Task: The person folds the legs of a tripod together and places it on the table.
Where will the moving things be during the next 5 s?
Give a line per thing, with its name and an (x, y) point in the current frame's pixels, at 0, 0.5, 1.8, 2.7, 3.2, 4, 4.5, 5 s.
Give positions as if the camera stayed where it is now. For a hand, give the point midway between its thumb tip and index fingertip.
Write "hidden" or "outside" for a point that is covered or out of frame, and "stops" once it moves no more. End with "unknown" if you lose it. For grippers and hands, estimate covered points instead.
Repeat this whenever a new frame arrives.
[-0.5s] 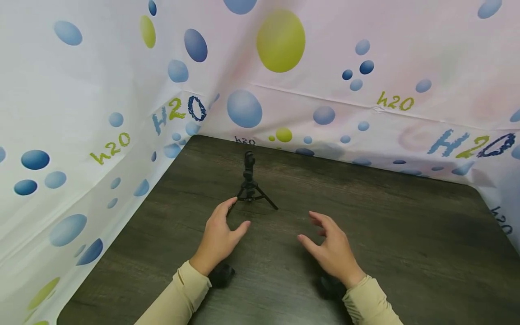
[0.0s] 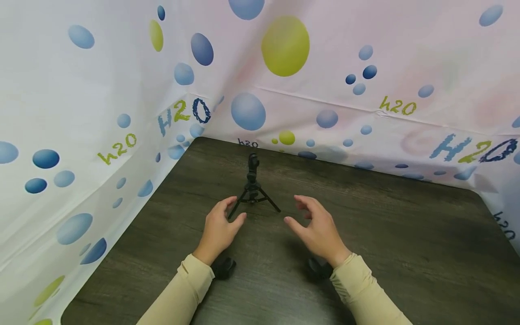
right hand: (290, 209) (273, 192) (252, 159) (250, 160) stops

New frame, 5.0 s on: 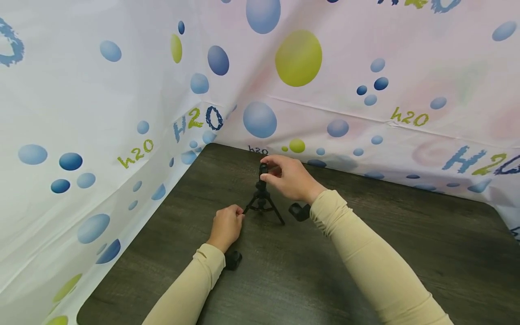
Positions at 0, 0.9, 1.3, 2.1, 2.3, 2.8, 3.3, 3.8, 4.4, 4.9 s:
left hand: (243, 215) (244, 213) (246, 212) (248, 210) (249, 209) (250, 209) stops
right hand: (260, 169) (259, 170) (260, 170) (261, 169) (260, 169) (259, 170) (259, 169) (267, 176) (272, 212) (271, 211)

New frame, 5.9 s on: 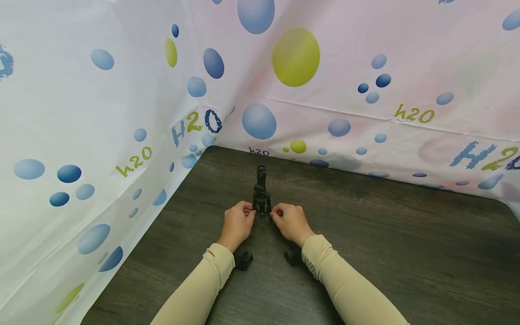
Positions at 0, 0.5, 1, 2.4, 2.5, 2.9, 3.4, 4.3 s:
right hand: (270, 214) (269, 216) (268, 218) (260, 221) (259, 222) (268, 214) (271, 205) (269, 212)

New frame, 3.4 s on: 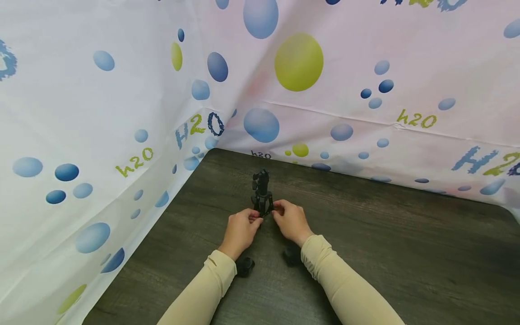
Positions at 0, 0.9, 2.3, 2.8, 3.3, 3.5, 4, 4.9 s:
left hand: (261, 218) (254, 217) (252, 214) (251, 211) (252, 209) (252, 208) (252, 207) (260, 177)
right hand: (272, 208) (271, 214) (268, 217) (266, 220) (261, 222) (260, 222) (257, 224) (270, 209)

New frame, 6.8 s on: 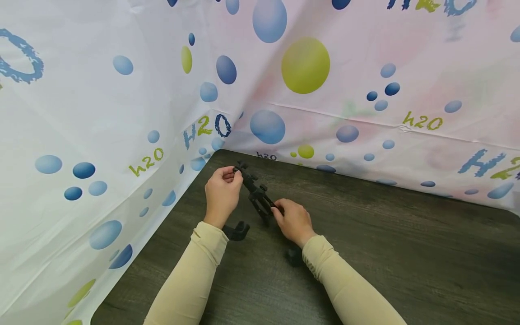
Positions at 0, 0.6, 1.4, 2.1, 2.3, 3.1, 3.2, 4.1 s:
small black tripod: (257, 194) (253, 197) (251, 202) stops
left hand: (235, 171) (225, 182) (223, 192) (222, 195) (221, 196) stops

